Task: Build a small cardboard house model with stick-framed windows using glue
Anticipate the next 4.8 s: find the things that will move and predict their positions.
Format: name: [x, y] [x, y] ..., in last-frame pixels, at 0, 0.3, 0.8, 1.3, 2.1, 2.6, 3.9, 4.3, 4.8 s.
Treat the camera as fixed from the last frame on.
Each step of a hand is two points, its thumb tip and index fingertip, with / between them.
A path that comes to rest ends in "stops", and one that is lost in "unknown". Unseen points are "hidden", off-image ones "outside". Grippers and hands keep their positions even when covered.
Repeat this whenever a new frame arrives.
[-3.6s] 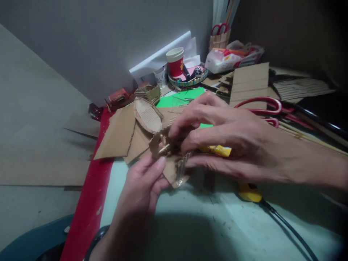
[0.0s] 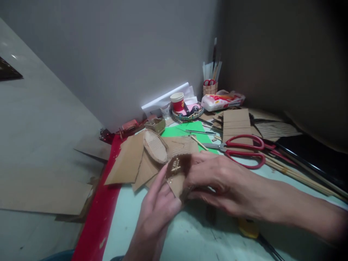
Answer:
cardboard house model with stick-framed windows: [179, 176] [179, 176] [179, 175] [179, 173] [175, 176] [190, 194] [193, 197] [191, 214] [170, 205]
left hand: [180, 196]/[170, 163] [187, 200]/[170, 162] [185, 196]/[167, 165] [180, 195]/[157, 169] [177, 197]/[182, 204] [189, 204]/[170, 167] [178, 201]/[175, 174] [171, 199]/[181, 195] [163, 181]/[158, 187]
right hand: [193, 193]/[190, 205] [191, 192]/[189, 205] [190, 194]/[188, 205] [189, 191]/[175, 200] [198, 211]/[175, 204] [211, 211]/[178, 188] [212, 193]/[183, 190] [199, 209]/[175, 196] [200, 174]/[186, 162]

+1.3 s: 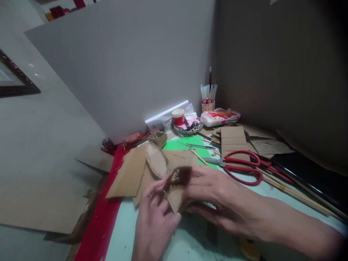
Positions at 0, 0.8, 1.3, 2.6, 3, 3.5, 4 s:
cardboard house model with stick-framed windows: [179, 187] [176, 190] [190, 207] [193, 212] [191, 228] [171, 220] [168, 219]
left hand: [181, 208]/[160, 183] [177, 211]/[183, 219] [189, 219]/[172, 181] [179, 216]/[176, 188] [172, 214]/[182, 210] [165, 194]/[160, 200] [163, 193]/[159, 196]
right hand: [189, 205]/[176, 214] [198, 226]/[176, 218] [208, 223]/[179, 201] [208, 206]/[183, 203] [198, 224]/[176, 210] [199, 189]/[186, 177] [191, 201]/[180, 185]

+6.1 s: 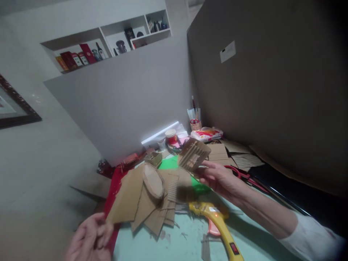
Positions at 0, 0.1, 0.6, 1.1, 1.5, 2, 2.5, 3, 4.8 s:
cardboard house model with stick-framed windows: [193, 156] [191, 157] [187, 166] [193, 153] [191, 159] [182, 191] [179, 213] [192, 230] [188, 221]
right hand: [194, 163]/[191, 163] [192, 165]/[189, 165] [189, 170]/[186, 171] [198, 159]/[196, 159] [197, 162]/[198, 164] [191, 175]/[194, 176] [189, 185]/[190, 190] [196, 186]/[193, 186] [205, 220]/[182, 207]

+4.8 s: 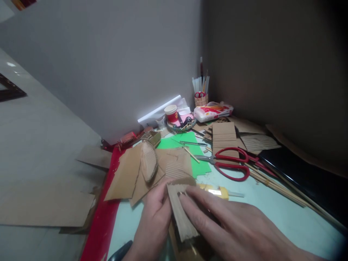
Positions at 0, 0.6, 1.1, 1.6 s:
cardboard house model with stick-framed windows: [186, 214] [184, 215] [187, 211] [176, 221]
left hand: [183, 189]/[191, 184] [187, 192]/[190, 184] [186, 190]/[190, 188] [181, 198]/[181, 197]
right hand: [207, 220]/[179, 198] [206, 219]/[180, 199] [217, 205]/[185, 186] [231, 181]/[223, 182]

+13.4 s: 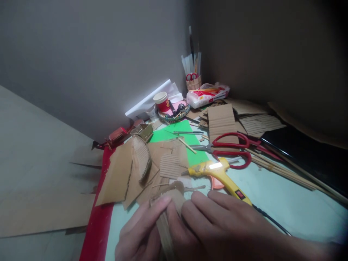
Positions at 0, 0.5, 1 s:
right hand: [179, 216]/[175, 213] [184, 218]/[182, 224] [181, 217]/[177, 223]

